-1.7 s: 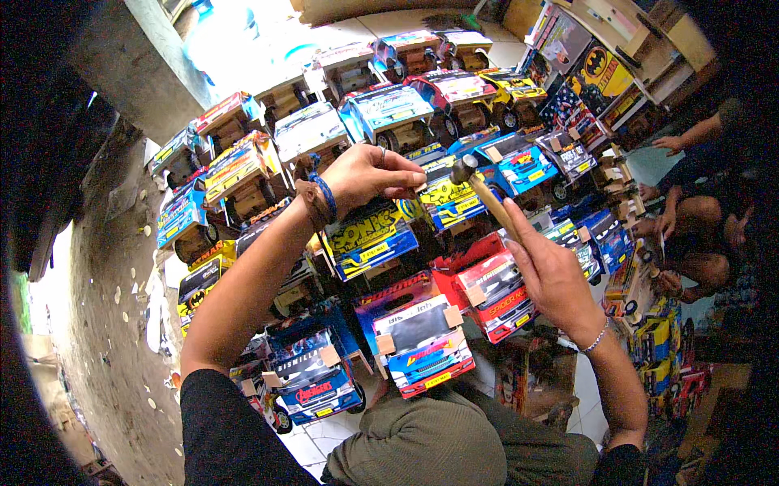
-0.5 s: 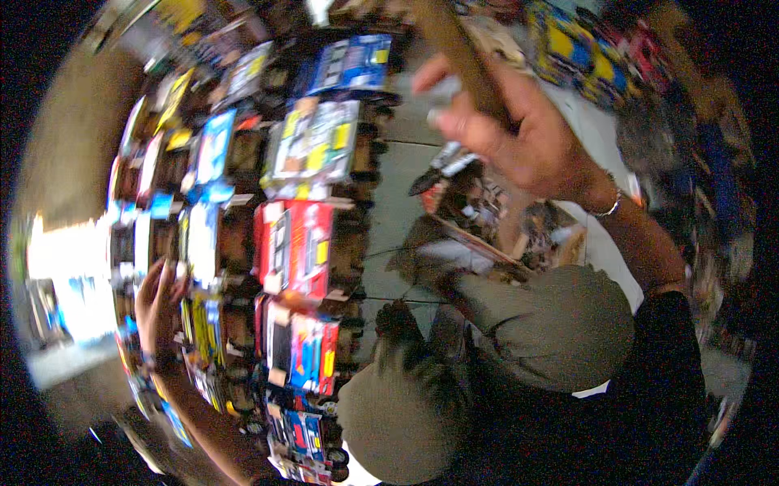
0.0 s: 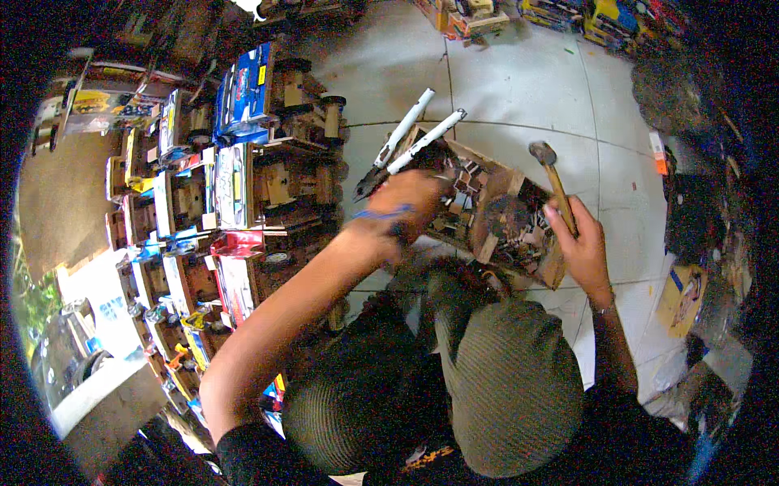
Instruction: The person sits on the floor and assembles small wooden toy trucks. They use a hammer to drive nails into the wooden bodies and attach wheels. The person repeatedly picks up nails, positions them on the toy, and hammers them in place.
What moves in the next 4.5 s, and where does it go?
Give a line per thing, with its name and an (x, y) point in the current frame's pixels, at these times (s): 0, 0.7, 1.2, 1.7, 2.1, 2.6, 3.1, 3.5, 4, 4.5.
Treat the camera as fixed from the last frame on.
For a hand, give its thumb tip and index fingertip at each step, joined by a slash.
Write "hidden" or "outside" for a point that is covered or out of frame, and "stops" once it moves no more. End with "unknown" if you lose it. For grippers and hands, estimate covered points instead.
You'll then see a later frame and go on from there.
wooden-handled hammer: (560, 197) (577, 205) (553, 156) (347, 105) (228, 152) (209, 153) (186, 157) (166, 154) (161, 178) (144, 173)
small wooden toy mirror piece: hidden hidden (388, 170) (132, 228) (159, 165) (158, 158) (163, 157) stops
left hand: (429, 203)/(434, 198) (458, 212)/(459, 207) (386, 185)/(385, 168) (131, 236)/(137, 224) (151, 171)/(160, 163) (156, 166)/(167, 162) stops
right hand: (551, 211)/(555, 211) (565, 218)/(565, 217) (538, 170)/(539, 169) (332, 156)/(324, 118) (222, 189)/(237, 153) (209, 179)/(218, 160) (189, 173)/(198, 161) (177, 169)/(170, 147) (176, 179)/(150, 168) (168, 175)/(138, 167)

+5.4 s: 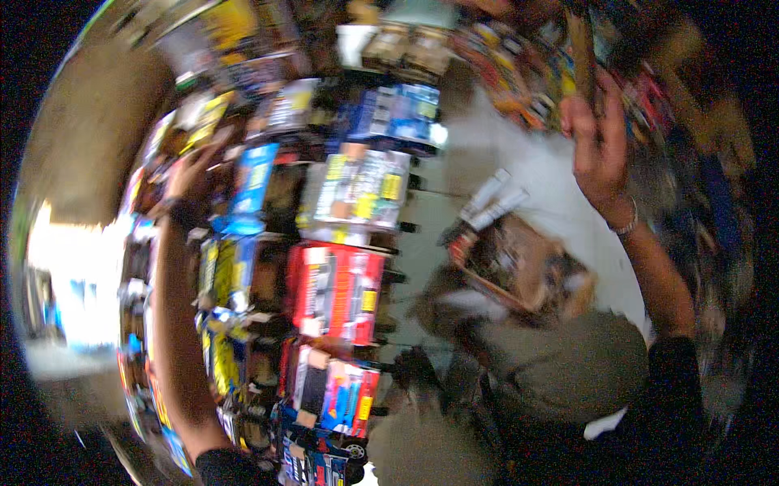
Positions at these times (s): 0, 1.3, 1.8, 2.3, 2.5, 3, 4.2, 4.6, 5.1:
wooden-handled hammer: (585, 73) (586, 280) (587, 278) (585, 279) (581, 280) (619, 238) (525, 142) (301, 159) (253, 224)
small wooden toy mirror piece: hidden hidden hidden (506, 249) (515, 246) (414, 147) (228, 222) stops
left hand: (213, 144)/(224, 143) (489, 257)/(487, 255) (491, 256)/(488, 252) (510, 255)/(503, 247) (517, 251)/(509, 243) (401, 158)/(393, 149) (224, 229)/(226, 224) stops
right hand: (567, 104)/(562, 70) (581, 281)/(586, 272) (582, 282)/(587, 273) (581, 282)/(585, 273) (578, 284)/(583, 275) (627, 205)/(619, 193) (524, 160)/(505, 125) (333, 194)/(315, 168) (286, 231)/(242, 202)

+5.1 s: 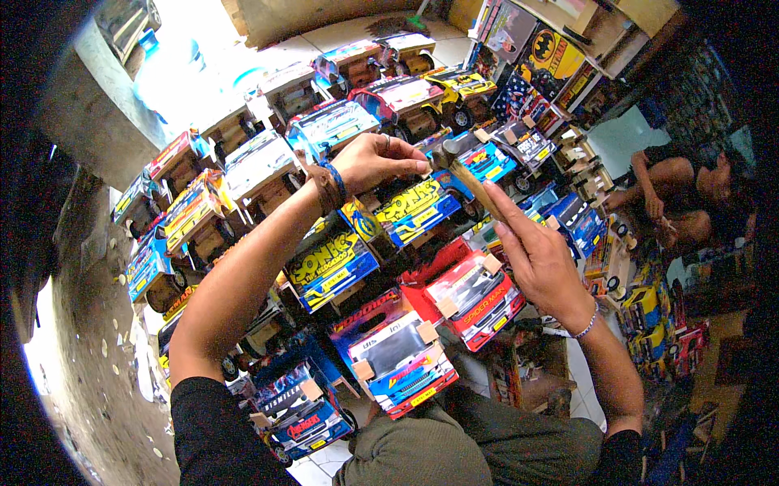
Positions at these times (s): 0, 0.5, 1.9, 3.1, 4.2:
wooden-handled hammer: (484, 200) (479, 194) (467, 205) (624, 344) (567, 415)
left hand: (426, 168)/(419, 166) (424, 169)/(418, 165) (423, 170)/(419, 165) (388, 149)/(390, 153) (497, 300)/(497, 291)
right hand: (500, 230)/(496, 181) (496, 231)/(487, 183) (493, 231)/(481, 186) (617, 356)/(631, 340) (562, 423)/(567, 416)

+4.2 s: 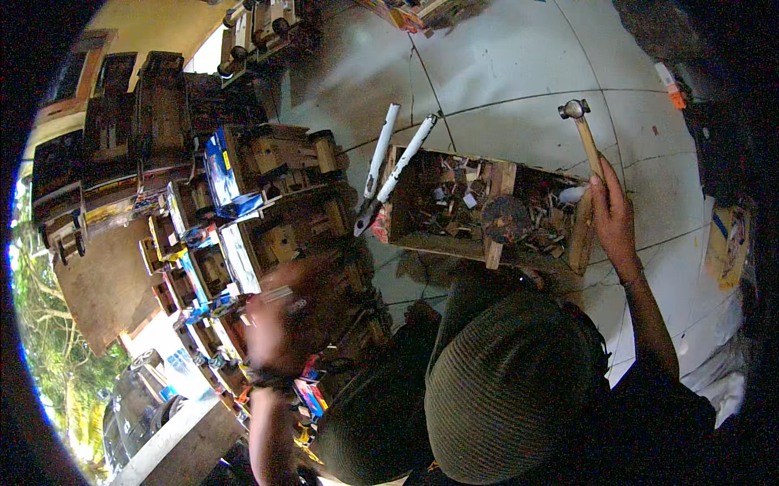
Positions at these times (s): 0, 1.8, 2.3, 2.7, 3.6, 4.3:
wooden-handled hammer: (593, 160) (239, 365) (206, 351) (223, 341) (242, 363) (247, 365)
small wooden toy mirror piece: hidden (244, 383) (236, 365) (243, 352) (246, 351) (249, 351)
left hand: (299, 287)/(301, 271) (245, 393)/(237, 373) (234, 372)/(237, 360) (241, 360)/(246, 348) stops
right hand: (596, 181)/(597, 158) (266, 394)/(257, 372) (229, 370)/(231, 354) (245, 360)/(248, 345) (255, 361)/(232, 359) (265, 353)/(234, 368)

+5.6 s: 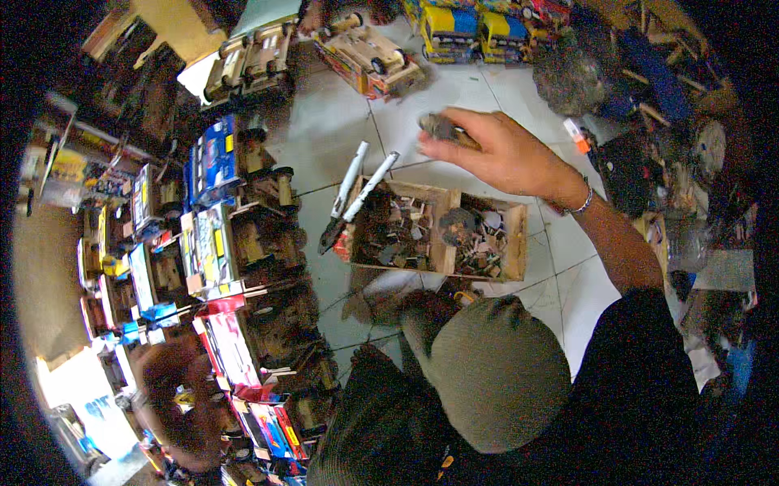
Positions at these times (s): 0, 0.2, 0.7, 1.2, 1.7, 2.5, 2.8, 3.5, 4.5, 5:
wooden-handled hammer: (469, 141) (513, 182) (531, 214) (519, 231) (555, 247) (555, 225) (547, 190) (297, 109) (266, 112) (158, 374)
small wooden toy mirror piece: hidden hidden hidden hidden hidden hidden (456, 189) (147, 393) (193, 427) (203, 428)
left hand: (197, 368)/(176, 349) (367, 276)/(367, 255) (385, 243)/(388, 236) (390, 245)/(400, 235) (386, 249)/(402, 235) (399, 240)/(393, 228) (457, 196)/(450, 193) (162, 420)/(156, 395) (193, 434)/(195, 424) (197, 432)/(199, 424)
right hand: (434, 152)/(439, 143) (491, 181)/(502, 176) (515, 208)/(515, 198) (512, 225)/(511, 211) (511, 246)/(512, 245) (516, 226)/(523, 225) (515, 203)/(511, 204) (244, 79)/(220, 103) (271, 122)/(272, 130) (172, 393)/(160, 365)

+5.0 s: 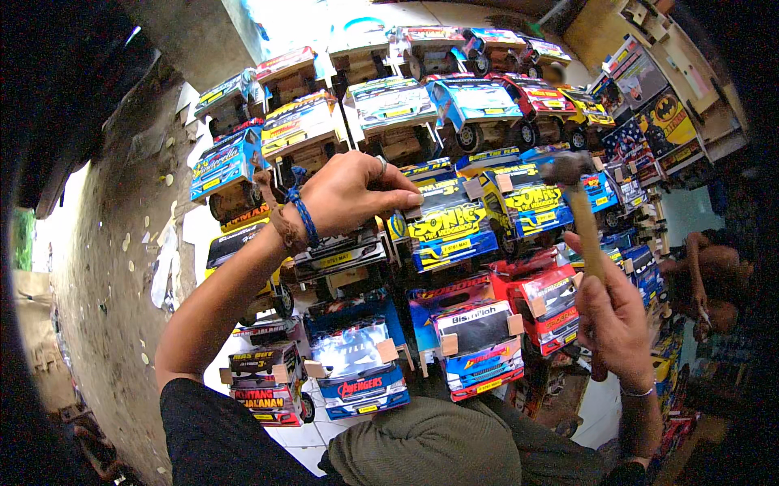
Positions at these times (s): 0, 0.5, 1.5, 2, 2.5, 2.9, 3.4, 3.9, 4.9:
wooden-handled hammer: (590, 249) (493, 235) (479, 245) (479, 240) (658, 389) (584, 432) (568, 443) (596, 428) (630, 417)
small wooden toy mirror piece: hidden hidden hidden hidden hidden hidden hidden (602, 409) (634, 399)
left hand: (414, 201)/(409, 197) (411, 199)/(408, 196) (412, 201)/(406, 197) (412, 202)/(407, 198) (405, 194)/(398, 184) (503, 226)/(518, 211) (534, 385)/(534, 380) (602, 402)/(610, 392) (638, 402)/(640, 391)
right hand: (586, 276)/(578, 236) (513, 282)/(507, 220) (518, 285)/(497, 234) (511, 281)/(498, 224) (684, 362)/(680, 345) (574, 411)/(578, 407) (564, 428)/(570, 420) (595, 417)/(598, 404) (625, 402)/(621, 396)

